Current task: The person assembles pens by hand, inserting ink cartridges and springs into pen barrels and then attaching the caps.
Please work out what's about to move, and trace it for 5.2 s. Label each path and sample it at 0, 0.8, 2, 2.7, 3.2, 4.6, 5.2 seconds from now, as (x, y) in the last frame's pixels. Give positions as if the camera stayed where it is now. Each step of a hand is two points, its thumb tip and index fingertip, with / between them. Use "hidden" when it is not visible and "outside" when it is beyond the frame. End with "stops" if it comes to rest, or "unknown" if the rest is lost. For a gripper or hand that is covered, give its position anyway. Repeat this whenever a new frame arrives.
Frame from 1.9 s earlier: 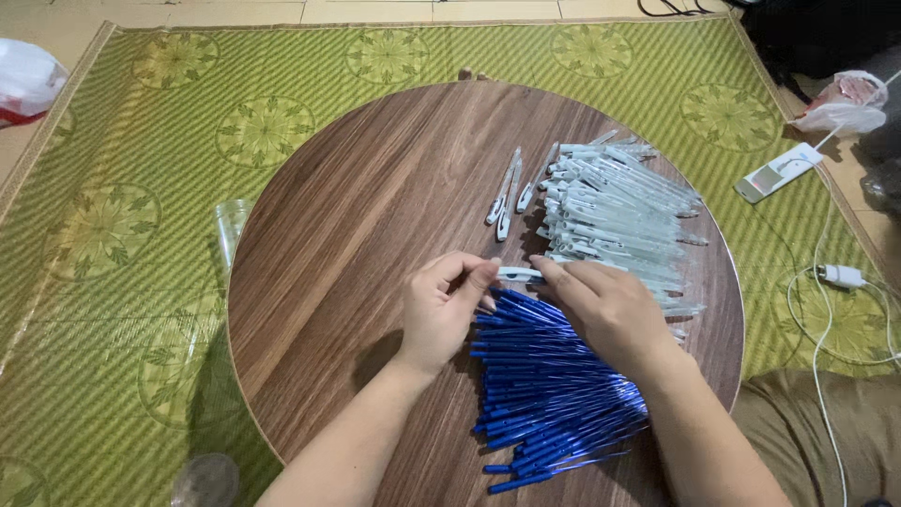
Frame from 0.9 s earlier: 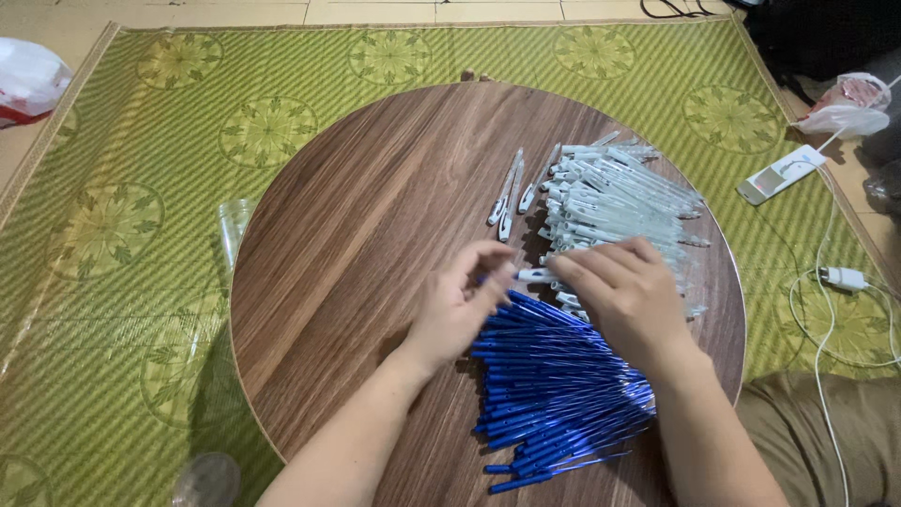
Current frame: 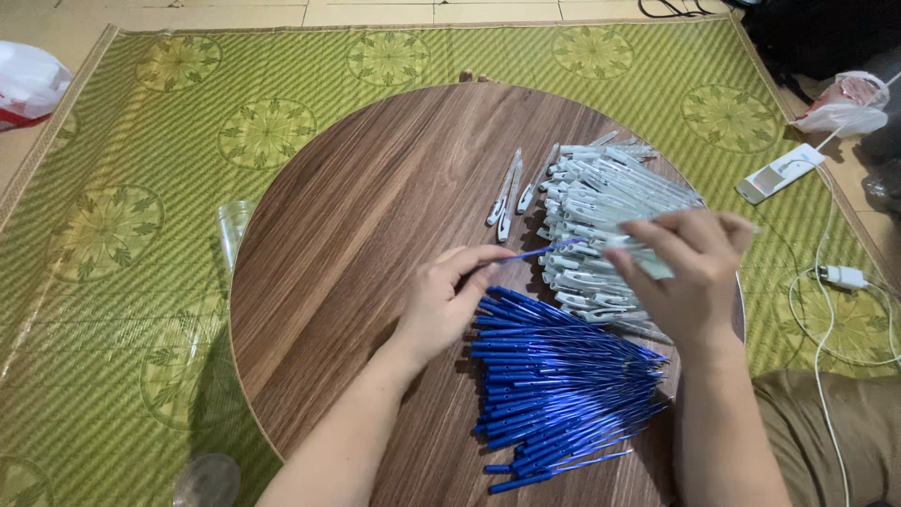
clear pen barrel with white clip: (636, 249) (648, 244) (586, 267) (561, 282) (555, 290) stops
blue ink cartridge: (527, 255) (491, 232) (533, 270) (552, 281) hidden hidden hidden
left hand: (494, 269)/(512, 255) (480, 254)/(482, 237) (491, 283)/(511, 270) (508, 272)/(509, 269) (513, 276)/(510, 284) (517, 286)/(517, 280) (517, 282)/(508, 299)
right hand: (604, 250)/(622, 230) (637, 233)/(634, 226) (583, 261)/(572, 256) (543, 280)/(540, 267) (537, 288)/(537, 273) (542, 291)/(542, 277) (542, 295)/(541, 284)

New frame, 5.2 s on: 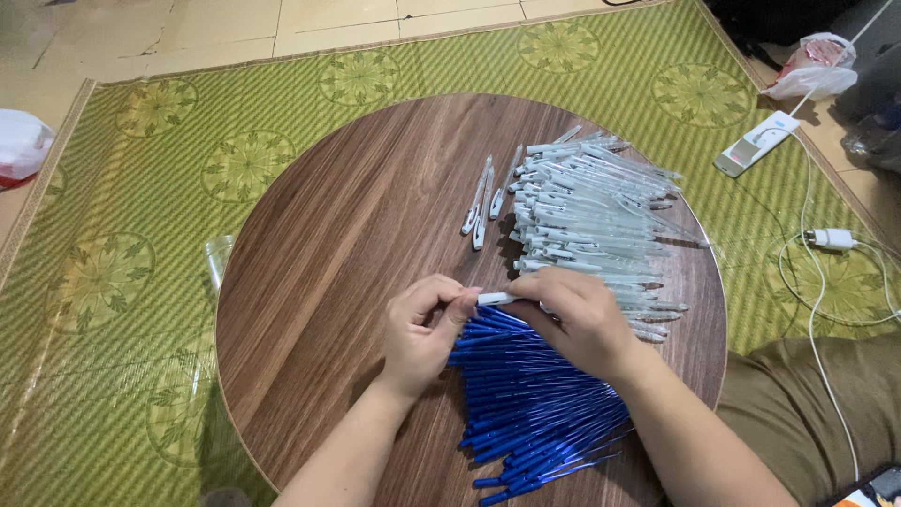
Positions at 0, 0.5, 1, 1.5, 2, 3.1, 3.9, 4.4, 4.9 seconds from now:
clear pen barrel with white clip: (518, 300) (511, 300) (500, 303) (349, 252) (354, 257) (362, 255) (364, 253) (355, 259) (355, 259)
blue ink cartridge: hidden hidden (493, 300) (353, 249) (357, 256) (359, 257) (364, 253) (350, 261) (350, 261)
clear pen barrel with white clip: hidden hidden hidden hidden hidden hidden (690, 228) (613, 215) (610, 216)
left hand: (479, 290)/(473, 308) (468, 282)/(456, 318) (494, 298)/(487, 289) (367, 253)/(366, 242) (363, 264)/(362, 232) (367, 261)/(352, 246) (388, 262)/(377, 241) (480, 340)/(483, 324) (469, 306)/(467, 304)
right hand: (507, 300)/(502, 290) (505, 300)/(495, 281) (488, 310)/(491, 284) (584, 238)/(574, 225) (673, 231)/(660, 204) (680, 240)/(666, 223) (705, 236)/(694, 215) (597, 215)/(606, 210) (601, 218)/(603, 212)

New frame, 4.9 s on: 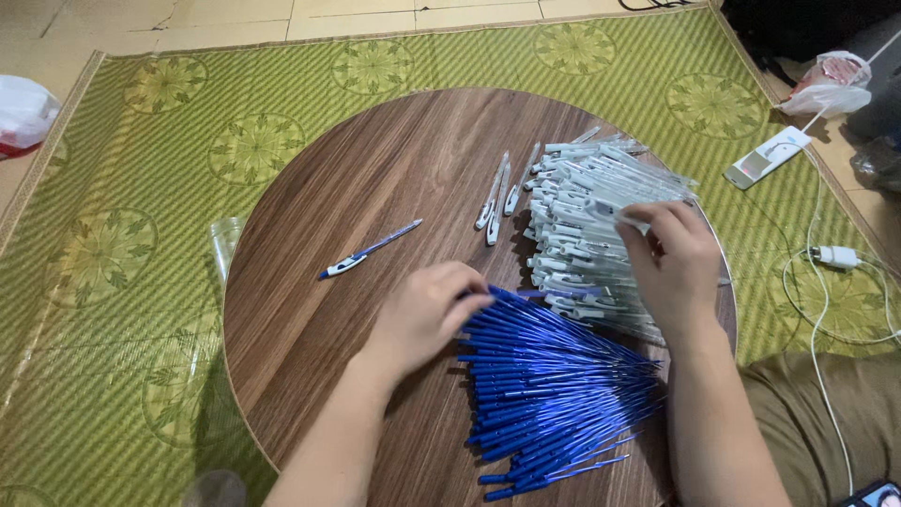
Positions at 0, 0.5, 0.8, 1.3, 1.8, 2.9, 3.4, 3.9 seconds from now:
clear pen barrel with white clip: (631, 220) (617, 224) (616, 223) (566, 250) (549, 265) (524, 277) (369, 220) (368, 239)
blue ink cartridge: (542, 293) (504, 251) (503, 251) (515, 264) (513, 265) (517, 277) (362, 221) (365, 240)
left hand: (484, 302)/(482, 300) (453, 266)/(451, 263) (451, 267)/(449, 262) (474, 276)/(474, 274) (451, 257)/(456, 244) (492, 281)/(481, 255) (328, 221)/(322, 212) (363, 236)/(363, 221)
right hand: (622, 221)/(624, 215) (623, 219)/(620, 205) (622, 219)/(618, 207) (581, 246)/(578, 234) (562, 262)/(556, 259) (540, 273)/(534, 265) (625, 230)/(620, 213) (610, 257)/(604, 235)

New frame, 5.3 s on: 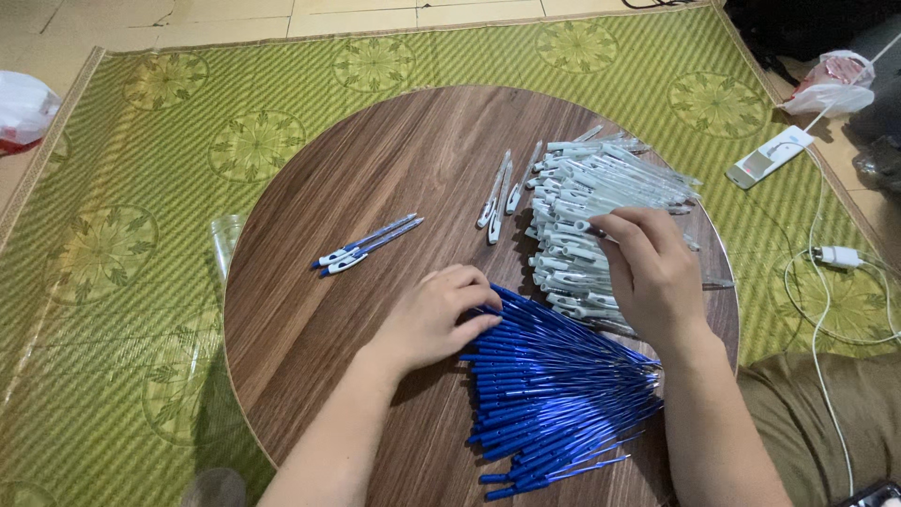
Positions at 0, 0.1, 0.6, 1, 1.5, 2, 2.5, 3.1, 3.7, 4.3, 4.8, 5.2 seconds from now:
clear pen barrel with white clip: (614, 237) (614, 237) (624, 236) (630, 247) (614, 251) (543, 293) (546, 314) (371, 215) (366, 224) stops
blue ink cartridge: hidden hidden (541, 315) (509, 262) (498, 250) (532, 291) (540, 313) (364, 215) (362, 226) stops
clear pen barrel with white clip: hidden hidden hidden hidden hidden hidden hidden hidden hidden (665, 266) (665, 237) (660, 240)
left hand: (496, 322)/(497, 310) (496, 325)/(495, 313) (479, 301)/(483, 296) (448, 266)/(447, 256) (439, 256)/(436, 249) (493, 293)/(493, 288) (507, 306)/(500, 297) (299, 202)/(307, 207) (314, 232)/(313, 236) (400, 235)/(399, 229) (481, 296)/(483, 288) (502, 305)/(497, 300)
right hand: (604, 234)/(590, 219) (604, 235)/(590, 218) (618, 230)/(602, 212) (619, 241)/(605, 227) (608, 253)/(588, 242) (532, 297)/(518, 285) (521, 313)/(503, 295) (588, 241)/(589, 209) (646, 246)/(629, 232) (654, 278)/(646, 260) (641, 235)/(644, 222) (634, 235)/(636, 226)

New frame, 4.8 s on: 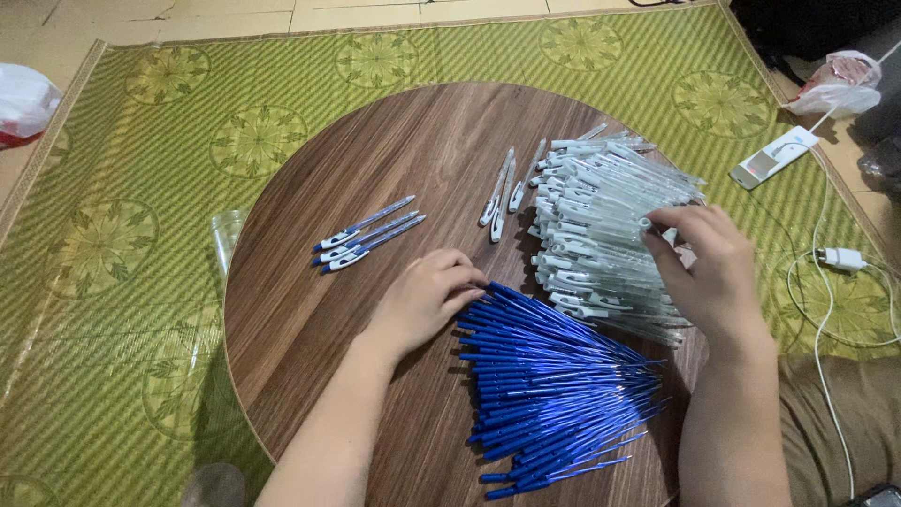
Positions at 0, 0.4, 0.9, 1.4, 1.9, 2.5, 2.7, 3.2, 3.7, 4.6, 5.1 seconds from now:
clear pen barrel with white clip: (669, 237) (664, 240) (664, 239) (646, 253) (590, 265) (543, 307) (545, 307) (390, 196) (373, 205) stops
blue ink cartridge: hidden hidden (548, 318) (510, 250) (517, 259) (535, 305) (536, 305) (384, 197) (369, 206) stops
clear pen barrel with white clip: hidden hidden hidden hidden hidden hidden hidden hidden (620, 261) (627, 241) (626, 240)
blue ink cartridge: hidden hidden hidden hidden hidden hidden hidden hidden hidden (550, 302) (536, 276)
left hand: (482, 294)/(485, 286) (504, 304)/(498, 299) (496, 301)/(494, 300) (446, 254)/(447, 252) (458, 259)/(455, 252) (509, 304)/(504, 298) (514, 305)/(507, 298) (334, 199)/(332, 198) (337, 224)/(334, 217) (498, 292)/(502, 282) (487, 277)/(490, 269)
right hand: (645, 235)/(648, 221) (638, 234)/(639, 226) (636, 238)/(638, 225) (622, 257)/(613, 240) (585, 267)/(578, 254) (523, 308)/(515, 299) (522, 309)/(512, 301) (596, 241)/(598, 209) (602, 270)/(599, 249) (611, 246)/(608, 228) (615, 241)/(609, 226)

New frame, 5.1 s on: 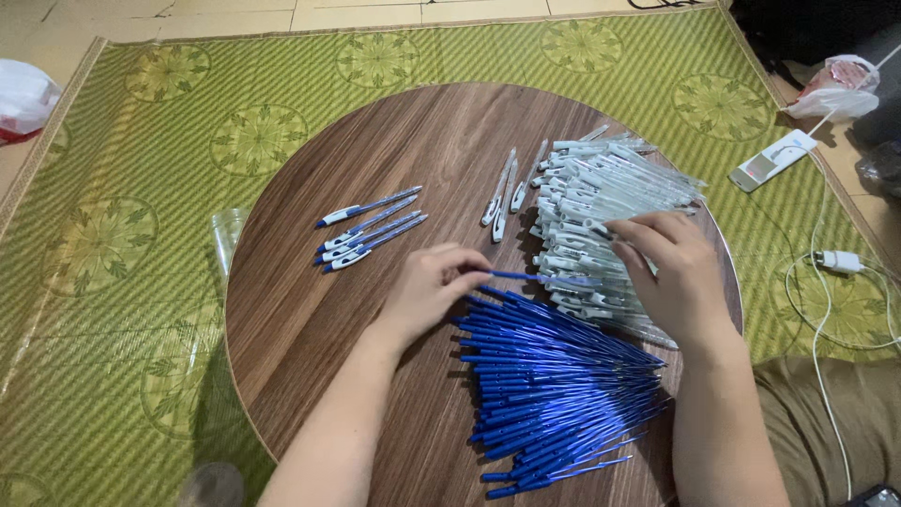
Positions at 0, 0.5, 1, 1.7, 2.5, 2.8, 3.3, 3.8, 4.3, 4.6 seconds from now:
clear pen barrel with white clip: (628, 242) (624, 239) (624, 237) (614, 246) (581, 268) (550, 292) (545, 301) (424, 210) (375, 232) (376, 233)
blue ink cartridge: (538, 277) (507, 235) (507, 237) (510, 246) (519, 263) (542, 291) (540, 301) (417, 212) (371, 234) (371, 234)
left hand: (489, 277)/(491, 270) (452, 248)/(453, 242) (454, 250)/(453, 243) (454, 250)/(455, 243) (470, 262)/(473, 257) (496, 287)/(497, 282) (509, 303)/(499, 290) (364, 205)/(367, 203) (337, 223)/(331, 222) (475, 283)/(480, 276)
right hand: (617, 243)/(611, 227) (615, 243)/(606, 229) (616, 243)/(608, 231) (609, 249)/(598, 238) (574, 273)/(561, 256) (546, 293)/(539, 284) (540, 304)/(526, 291) (577, 262)/(574, 223) (587, 277)/(585, 253) (592, 297)/(591, 274)

